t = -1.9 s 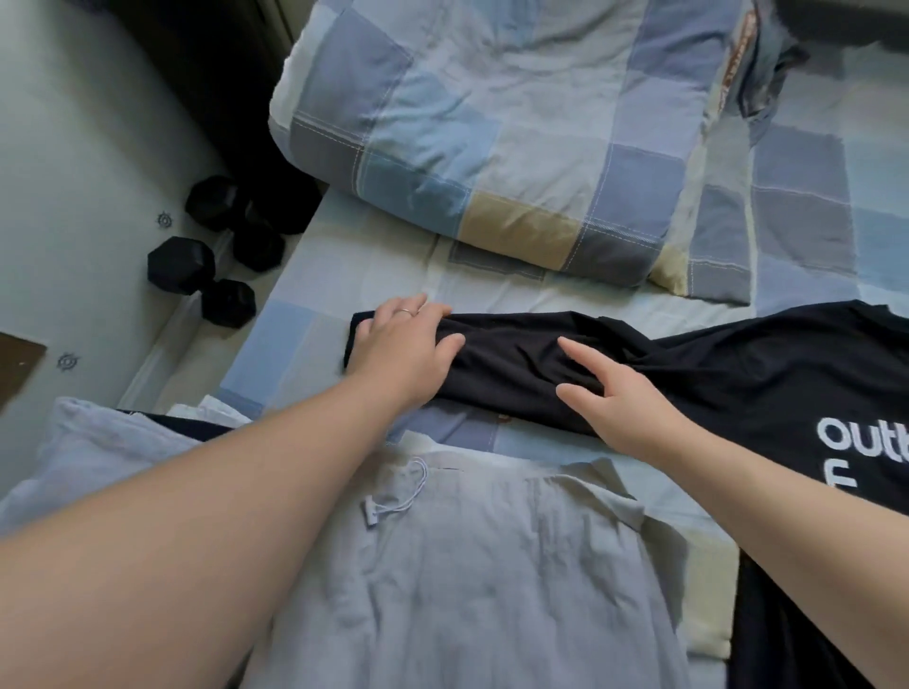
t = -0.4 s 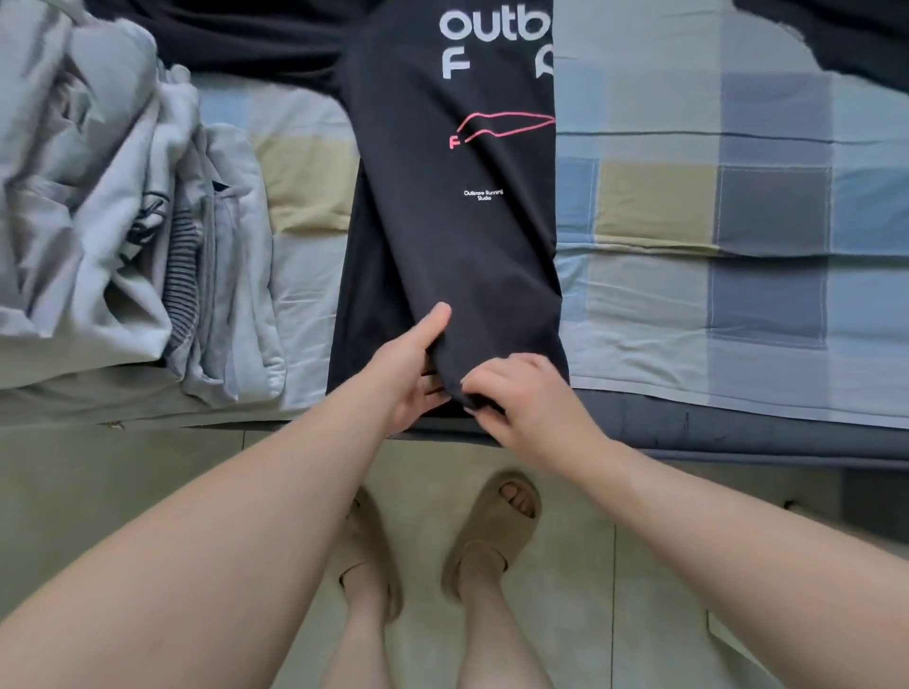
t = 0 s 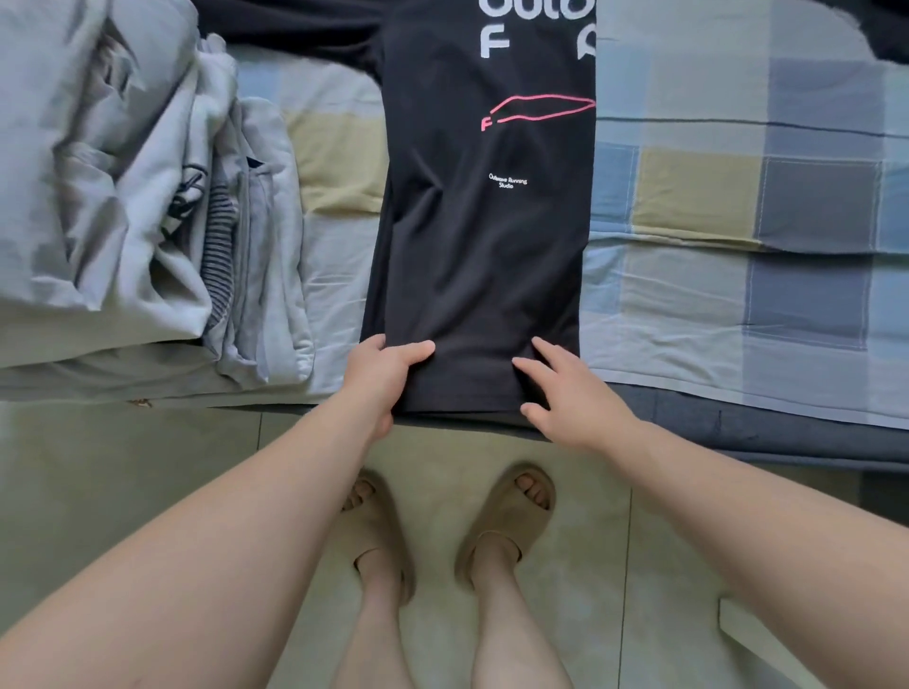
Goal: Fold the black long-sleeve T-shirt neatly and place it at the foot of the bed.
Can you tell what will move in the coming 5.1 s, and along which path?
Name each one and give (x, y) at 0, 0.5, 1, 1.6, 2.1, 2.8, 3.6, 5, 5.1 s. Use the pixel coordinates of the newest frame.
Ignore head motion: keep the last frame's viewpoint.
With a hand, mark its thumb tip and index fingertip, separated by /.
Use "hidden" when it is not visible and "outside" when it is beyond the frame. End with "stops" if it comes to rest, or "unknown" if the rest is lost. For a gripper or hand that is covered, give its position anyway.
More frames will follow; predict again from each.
black long-sleeve T-shirt with white lettering and pink graphic: (486, 185) (482, 186) (486, 207) (487, 107) (487, 107) (397, 13) (431, 35) (493, 152) (493, 152)
left hand: (435, 348)/(423, 341) (389, 347)/(352, 342) (375, 390)/(371, 404) (361, 124)/(346, 104) outside outside outside (464, 127)/(452, 79) (462, 139)/(449, 97)
right hand: (523, 401)/(516, 352) (535, 356)/(580, 321) (571, 391)/(570, 395) (507, 173)/(522, 127) outside (131, 14)/outside outside (509, 97)/(517, 50) (501, 116)/(516, 73)

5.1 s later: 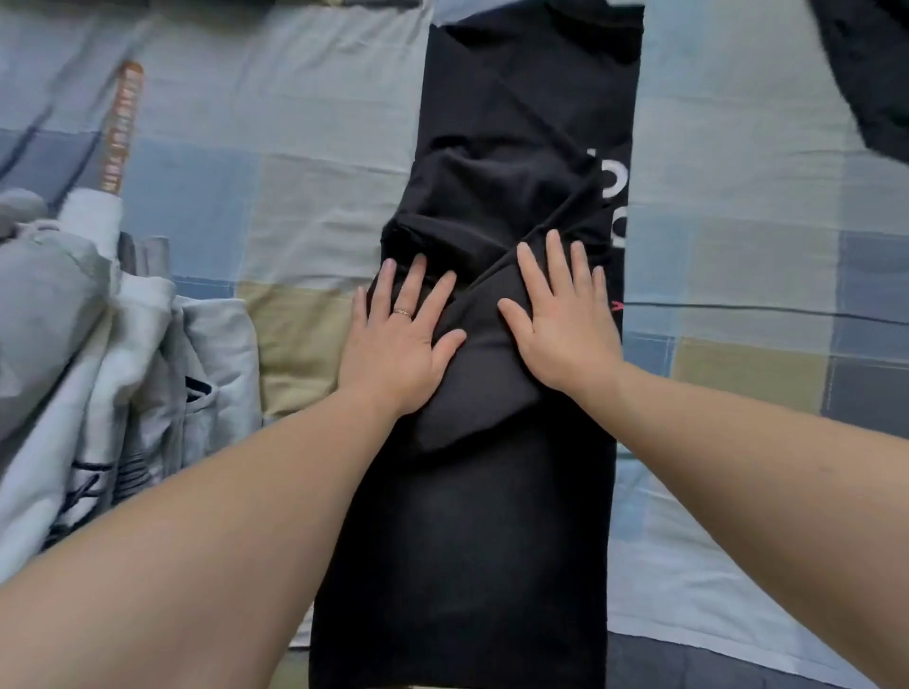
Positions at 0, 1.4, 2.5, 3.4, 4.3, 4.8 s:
black long-sleeve T-shirt with white lettering and pink graphic: (490, 355) (463, 516) hidden (487, 421) (512, 592) hidden
left hand: (458, 328)/(447, 271) (372, 608)/(348, 591) outside (389, 380)/(333, 357) (383, 591)/(379, 553) unknown
right hand: (507, 302)/(528, 246) (545, 607)/(576, 604) unknown

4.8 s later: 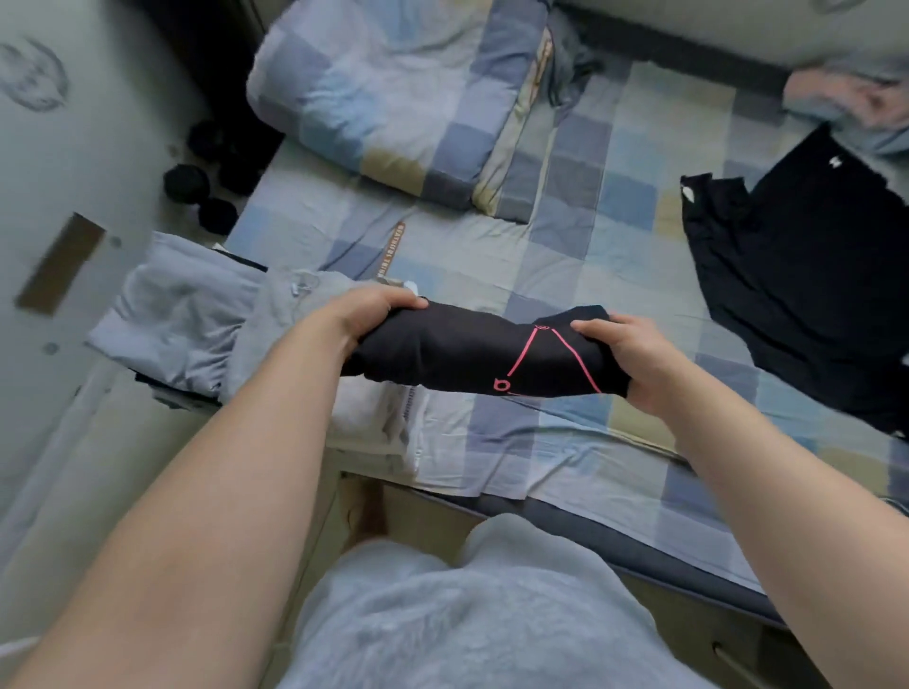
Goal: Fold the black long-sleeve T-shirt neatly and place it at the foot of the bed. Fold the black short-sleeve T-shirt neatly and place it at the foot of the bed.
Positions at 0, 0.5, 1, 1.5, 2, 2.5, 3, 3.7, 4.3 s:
black long-sleeve T-shirt with white lettering and pink graphic: (486, 351) (326, 320) (324, 360) (329, 336) stops
left hand: (426, 304)/(428, 317) (246, 325)/(242, 306) (221, 386)/(221, 364) (289, 364)/(296, 336) (294, 419)/(297, 388) (552, 498)/(548, 435) (896, 540)/(884, 464) (833, 430)/(820, 391) (843, 381)/(860, 351)
right hand: (568, 331)/(565, 327) (370, 353)/(379, 345) (347, 414)/(365, 407) (314, 380)/(334, 347) (331, 416)/(353, 391) (640, 563)/(663, 512) outside outside (887, 401)/(905, 368)

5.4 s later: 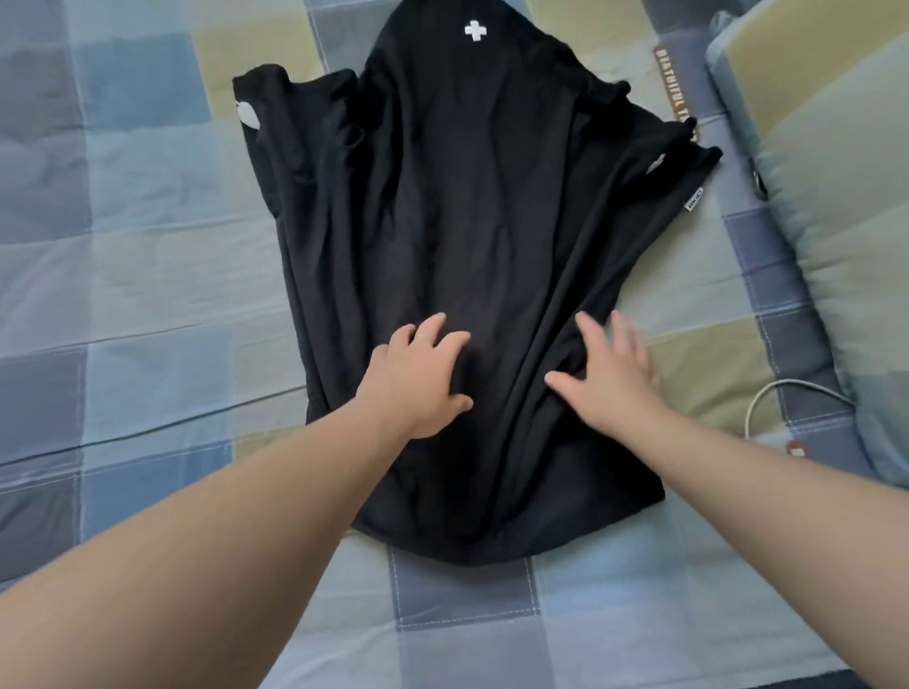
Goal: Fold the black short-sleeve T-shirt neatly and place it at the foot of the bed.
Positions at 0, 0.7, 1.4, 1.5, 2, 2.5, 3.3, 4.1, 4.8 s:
black short-sleeve T-shirt with white crosses and face graphic: (476, 277) (452, 330) (424, 334) (441, 339) (482, 383) (532, 103) outside outside outside
left hand: (470, 398)/(462, 330) (406, 447)/(413, 448) (533, 414)/(540, 356) (527, 428)/(519, 382) unknown
right hand: (544, 375)/(579, 317) (547, 492)/(571, 504) (629, 298)/(648, 319) (640, 286)/(653, 306) unknown

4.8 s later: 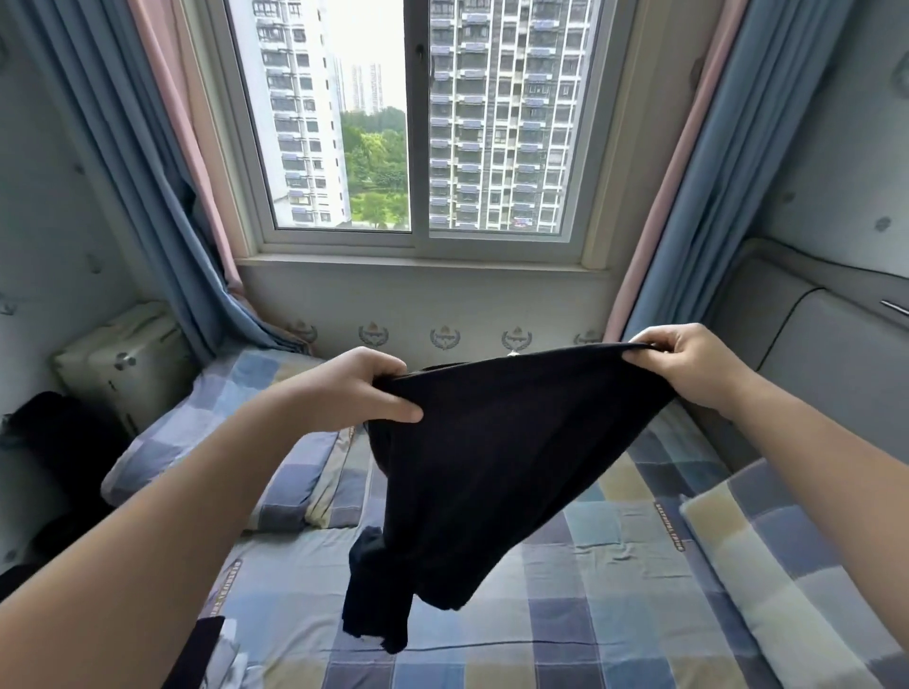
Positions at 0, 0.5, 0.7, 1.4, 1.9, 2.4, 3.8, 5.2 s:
black short-sleeve T-shirt with white crosses and face graphic: (490, 462) (505, 469) (508, 471) (448, 512) (496, 577) (483, 545) (551, 617) (499, 601)
left hand: (425, 418)/(402, 413) (406, 263)/(389, 293) (447, 258)/(430, 289) (476, 317)/(464, 341) (447, 338)/(436, 355) (384, 323)/(376, 345) (534, 493)/(538, 486) (546, 452)/(562, 461)
right hand: (624, 354)/(620, 363) (630, 328)/(622, 327) (614, 309)/(604, 312) (524, 395)/(510, 401) (562, 474)/(561, 483) (610, 558)/(614, 567) (654, 565)/(655, 573) (512, 594)/(515, 563)

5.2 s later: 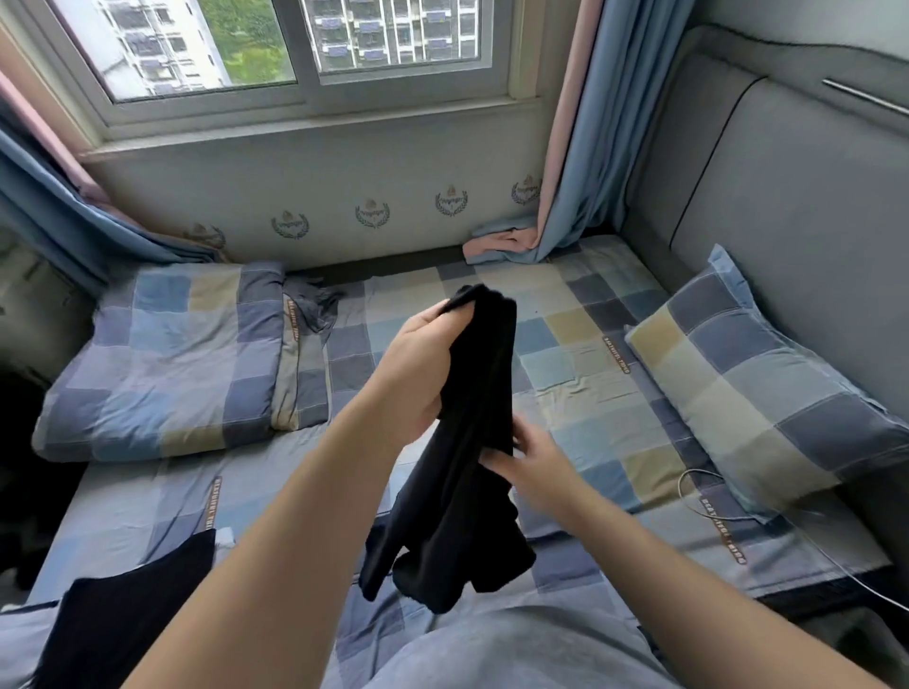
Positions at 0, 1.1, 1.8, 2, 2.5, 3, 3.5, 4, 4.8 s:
black short-sleeve T-shirt with white crosses and face graphic: (457, 462) (497, 450) (551, 468) (518, 482) (522, 471) (491, 475) (481, 433) (493, 495) (518, 473)
left hand: (481, 303)/(501, 308) (432, 316)/(452, 333) (513, 395)/(517, 393) (476, 365)/(496, 377) (449, 400)/(437, 388) (498, 356)/(515, 366) (407, 400)/(398, 406) (489, 388)/(492, 387) (438, 398)/(431, 413)
right hand: (472, 451)/(472, 422) (540, 458)/(531, 453) (545, 345)/(532, 329) (521, 457)/(518, 396) (597, 369)/(582, 375) (506, 419)/(508, 349) (590, 299)/(577, 303) (497, 440)/(481, 384) (597, 396)/(593, 380)

